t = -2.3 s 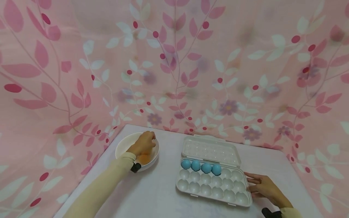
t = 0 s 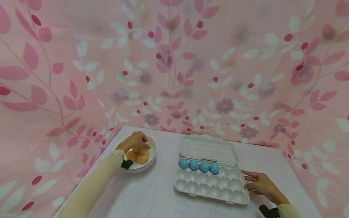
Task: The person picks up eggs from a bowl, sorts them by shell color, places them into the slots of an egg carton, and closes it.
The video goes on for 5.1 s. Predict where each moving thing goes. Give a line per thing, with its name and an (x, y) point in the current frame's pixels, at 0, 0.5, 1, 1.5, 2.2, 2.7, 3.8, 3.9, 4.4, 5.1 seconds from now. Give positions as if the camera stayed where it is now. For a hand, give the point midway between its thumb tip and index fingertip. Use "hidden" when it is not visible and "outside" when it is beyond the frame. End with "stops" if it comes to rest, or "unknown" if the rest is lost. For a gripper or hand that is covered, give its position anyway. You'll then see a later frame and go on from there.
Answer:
orange egg: (145, 145) (152, 145) (164, 150) (173, 160) (181, 168) (182, 173) stops
left hand: (147, 147) (155, 143) (166, 150) (175, 160) (183, 169) (185, 173) (179, 164) (177, 161) (160, 151) (145, 153)

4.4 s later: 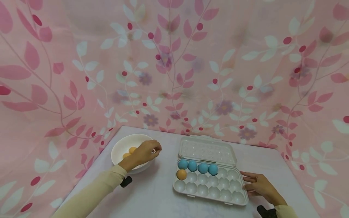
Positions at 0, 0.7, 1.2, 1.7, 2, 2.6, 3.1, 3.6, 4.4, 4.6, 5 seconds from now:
orange egg: (141, 157) (141, 157) (141, 157) (141, 157) (141, 157) (144, 143) (154, 141) (164, 146) (178, 156) (179, 158) (184, 162)
left hand: (159, 152) (144, 153) (142, 156) (142, 156) (142, 156) (146, 145) (156, 142) (165, 148) (180, 156) (182, 158) (187, 164)

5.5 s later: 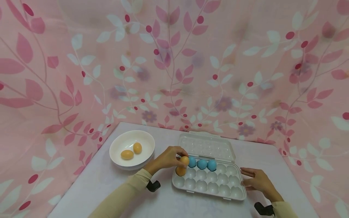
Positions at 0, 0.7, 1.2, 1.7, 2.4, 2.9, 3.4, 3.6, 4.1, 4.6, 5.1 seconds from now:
orange egg: (184, 161) (189, 164) (191, 167) (192, 172) stops
left hand: (187, 163) (191, 167) (193, 169) (195, 174) (186, 161) (162, 144) (143, 143) (139, 145) (137, 147) stops

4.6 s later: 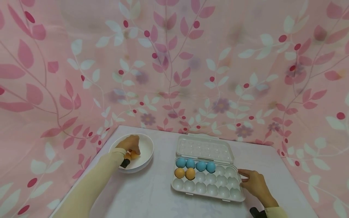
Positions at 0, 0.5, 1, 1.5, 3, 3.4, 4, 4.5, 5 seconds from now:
orange egg: (134, 154) (134, 154) (134, 155) (134, 154) (139, 148) (148, 143) (173, 146) (191, 157) (201, 167)
left hand: (136, 152) (136, 151) (136, 152) (136, 152) (141, 148) (150, 143) (174, 146) (193, 160) (204, 170)
right hand: (240, 179) (240, 179) (242, 186) (239, 190) (242, 184) stops

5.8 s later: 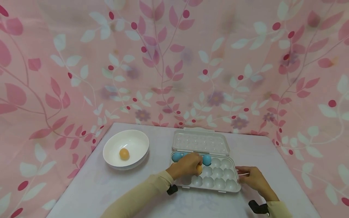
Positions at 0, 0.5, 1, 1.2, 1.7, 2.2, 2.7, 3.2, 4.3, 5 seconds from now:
orange egg: (124, 154) (124, 154) (124, 154) (124, 154) (124, 154) (124, 154) (125, 160) (132, 156) (166, 139) (194, 155)
left hand: (199, 171) (200, 164) (174, 150) (160, 145) (132, 144) (124, 150) (126, 161) (134, 156) (167, 140) (196, 155)

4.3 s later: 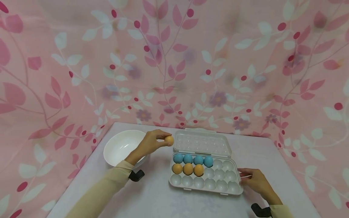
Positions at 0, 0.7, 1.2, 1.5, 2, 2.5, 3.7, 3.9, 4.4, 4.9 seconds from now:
orange egg: (169, 140) (197, 156) (209, 163) (211, 167) (209, 171) stops
left hand: (169, 141) (199, 157) (212, 164) (213, 168) (212, 171) (210, 168) (177, 129) (173, 128) (173, 136) (173, 134)
right hand: (239, 177) (239, 177) (239, 177) (239, 177) (239, 177) (239, 177) (229, 136) (229, 136) (227, 141) (229, 141)

